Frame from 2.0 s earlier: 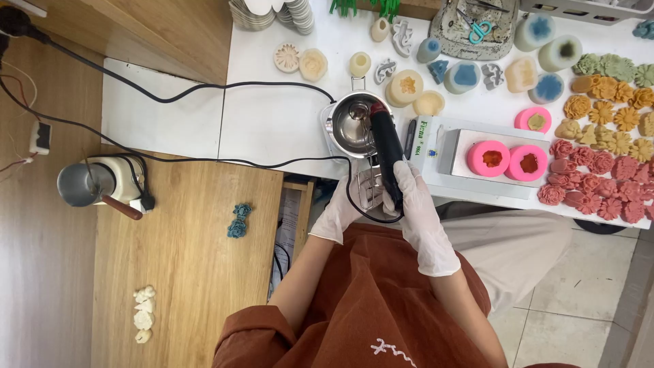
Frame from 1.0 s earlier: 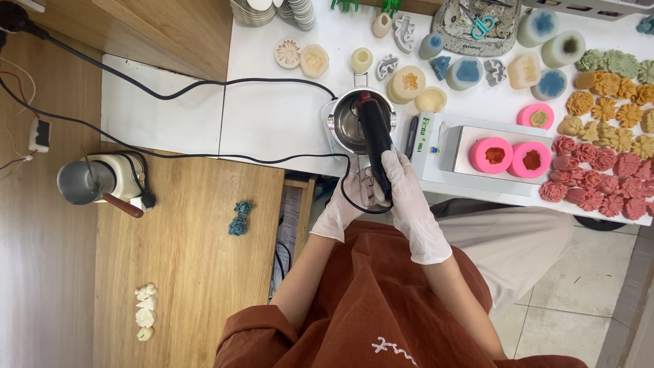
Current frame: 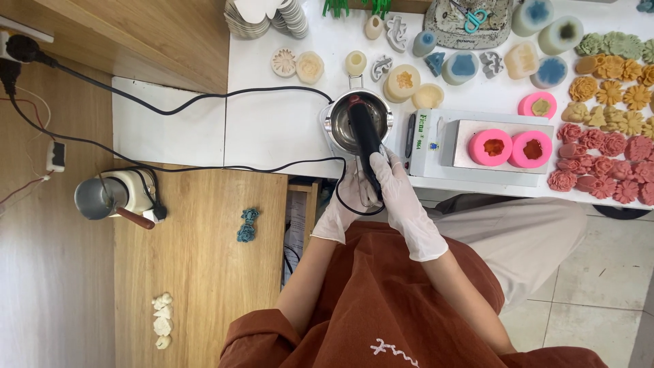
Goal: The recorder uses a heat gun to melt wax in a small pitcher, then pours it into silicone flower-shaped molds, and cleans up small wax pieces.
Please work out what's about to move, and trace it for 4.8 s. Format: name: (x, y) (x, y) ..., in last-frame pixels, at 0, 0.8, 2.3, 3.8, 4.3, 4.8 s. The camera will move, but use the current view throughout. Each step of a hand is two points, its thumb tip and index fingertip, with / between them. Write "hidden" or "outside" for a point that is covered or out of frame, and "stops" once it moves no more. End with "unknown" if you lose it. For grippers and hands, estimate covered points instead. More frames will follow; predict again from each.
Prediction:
black heat gun with red nozzle: (367, 146) (370, 144) (393, 174) (391, 199) (382, 195) (379, 197)
left hand: (349, 163)/(370, 163) (341, 159)/(373, 167) (310, 146)/(339, 154) (326, 159)/(354, 168) (326, 157)/(353, 168) (331, 160)/(351, 166)
right hand: (376, 156)/(372, 147) (380, 155)/(380, 145) (410, 187)/(399, 172) (409, 215)/(404, 201) (400, 214)/(394, 198) (393, 215)/(389, 197)

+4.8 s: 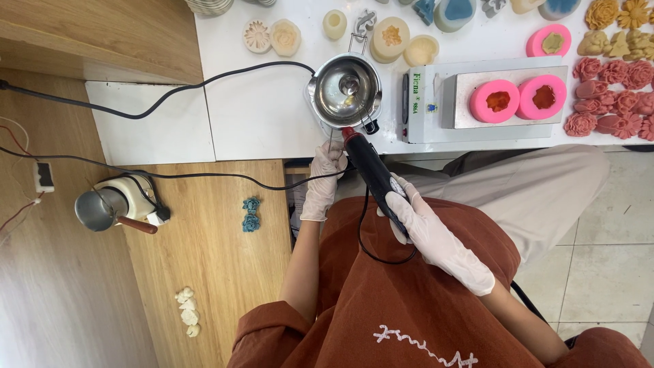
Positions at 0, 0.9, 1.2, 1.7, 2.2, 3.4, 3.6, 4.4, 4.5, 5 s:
black heat gun with red nozzle: (375, 179) (379, 174) (382, 170) (378, 169) (386, 164) (378, 141) (378, 141) (384, 142) (381, 142) (376, 141)
left hand: (321, 145)/(344, 147) (318, 142)/(346, 154) (322, 144)/(346, 154) (321, 145)/(347, 154) (303, 119)/(316, 148) (310, 108)/(285, 114) stops
right hand: (391, 198)/(386, 177) (401, 186)/(384, 175) (403, 179)/(384, 171) (398, 177)/(382, 169) (408, 177)/(391, 169) (387, 148)/(386, 132) (388, 149)/(391, 130) (396, 152)/(395, 131) (396, 152)/(389, 133) (389, 151)/(384, 132)

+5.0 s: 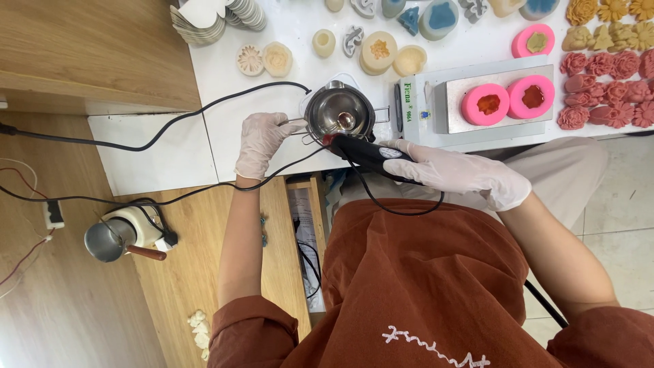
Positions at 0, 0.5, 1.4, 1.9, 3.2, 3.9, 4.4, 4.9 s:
black heat gun with red nozzle: (371, 157) (372, 149) (407, 152) (398, 169) (400, 189) (310, 205) (286, 183) (286, 179)
left hand: (304, 124)/(281, 133) (302, 118)/(280, 131) (300, 124)/(297, 155) (311, 135)/(340, 161) (274, 193)/(295, 191) (271, 211)/(305, 186) (299, 191)/(295, 164) (320, 222)/(281, 163)
right hand: (385, 166)/(378, 147) (382, 160)/(376, 138) (431, 159)/(413, 142) (418, 183)/(398, 166) (408, 209)/(388, 186) (318, 250)/(329, 174) (307, 250)/(317, 166) (306, 247)/(320, 164)

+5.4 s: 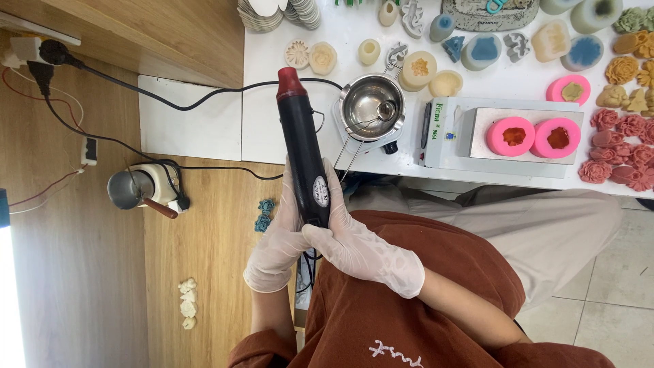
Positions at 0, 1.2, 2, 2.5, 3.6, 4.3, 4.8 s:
black heat gun with red nozzle: (304, 151) (290, 118) (294, 121) stops
steel melting pitcher with wire handle: (372, 106) (372, 106) (388, 115) (461, 145) (529, 138) (513, 108) (503, 106)
small metal spoon: (384, 111) (384, 111) (384, 111) hidden (496, 151) (569, 128) (566, 125)
left hand: (331, 236)/(294, 154) (300, 143)/(284, 126) (347, 147)/(362, 182) (392, 168)/(390, 214) (439, 178)/(424, 208) (422, 147)/(413, 186) (418, 148)/(410, 186)
right hand: (310, 228)/(334, 163) (418, 198)/(399, 173) (420, 166)/(424, 148) (422, 156)/(425, 146) (525, 149)/(514, 141) (588, 141)/(584, 131) (554, 157)/(558, 149)

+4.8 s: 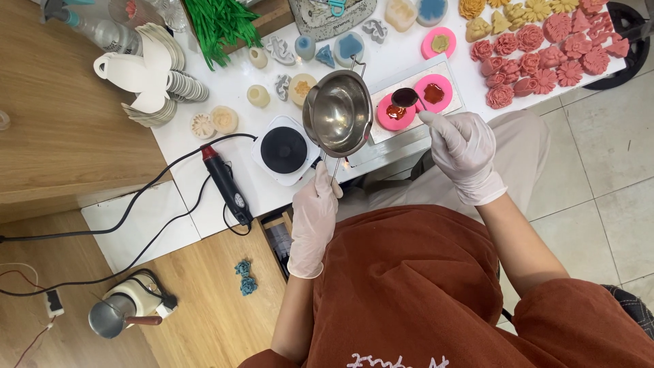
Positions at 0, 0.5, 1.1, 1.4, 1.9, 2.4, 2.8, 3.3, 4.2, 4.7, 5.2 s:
steel melting pitcher with wire handle: (338, 112) (342, 110) (360, 113) (363, 116) (345, 119) (343, 117) (345, 116) (349, 116) (352, 107) (344, 115) (343, 115)
small metal spoon: (407, 98) (405, 104) (364, 114) (364, 133) (402, 102) (406, 99) (406, 103) (404, 104) (353, 129) (405, 100) (406, 104)
left hand: (321, 165)/(336, 198) (325, 164)/(339, 196) (345, 168)/(353, 197) (354, 172)/(356, 186) (334, 168)/(342, 200) (331, 166)/(341, 198) (333, 166)/(341, 197) (335, 165)/(344, 196) (348, 169)/(349, 172) (338, 173)/(342, 184) (336, 173)/(340, 182)
right hand: (437, 119)/(429, 113) (426, 134)/(415, 128) (383, 129)/(376, 117) (401, 117)/(392, 116) (451, 99)/(440, 96) (435, 128)/(425, 118) (424, 140)/(414, 132) (422, 138)/(411, 126) (400, 106)/(383, 112) (445, 118)/(434, 109) (424, 141)/(414, 130)

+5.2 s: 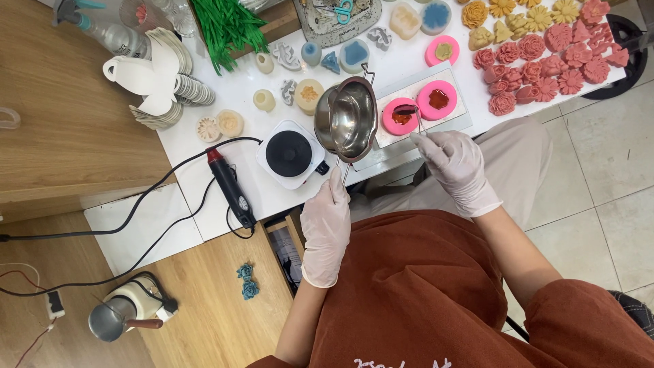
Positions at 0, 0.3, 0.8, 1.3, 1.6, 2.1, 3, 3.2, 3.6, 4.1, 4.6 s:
steel melting pitcher with wire handle: (346, 119) (348, 119) (352, 119) (359, 119) (357, 118) (345, 121) (345, 122) (347, 123) (361, 120) (359, 121) (348, 121)
small metal spoon: (407, 109) (406, 111) (399, 107) (366, 148) (363, 141) (407, 111) (405, 109) (405, 111) (365, 117) (357, 146) (407, 111)
left hand: (338, 176)/(342, 185) (340, 175)/(345, 192) (344, 173)/(347, 193) (354, 186)/(356, 168) (351, 187)/(351, 167) (339, 179)/(339, 185) (340, 179)/(340, 193) (341, 178)/(340, 183) (352, 191)/(352, 174) (353, 191)/(350, 173) (343, 185)/(342, 179)
right hand: (424, 146)/(415, 135) (423, 147)/(412, 135) (430, 141)/(423, 130) (387, 138)/(381, 135) (414, 118)/(399, 127) (436, 141)/(429, 133) (429, 153)/(415, 134) (429, 151)/(415, 134) (393, 143)/(381, 121) (410, 124)/(391, 133) (439, 147)/(427, 131)

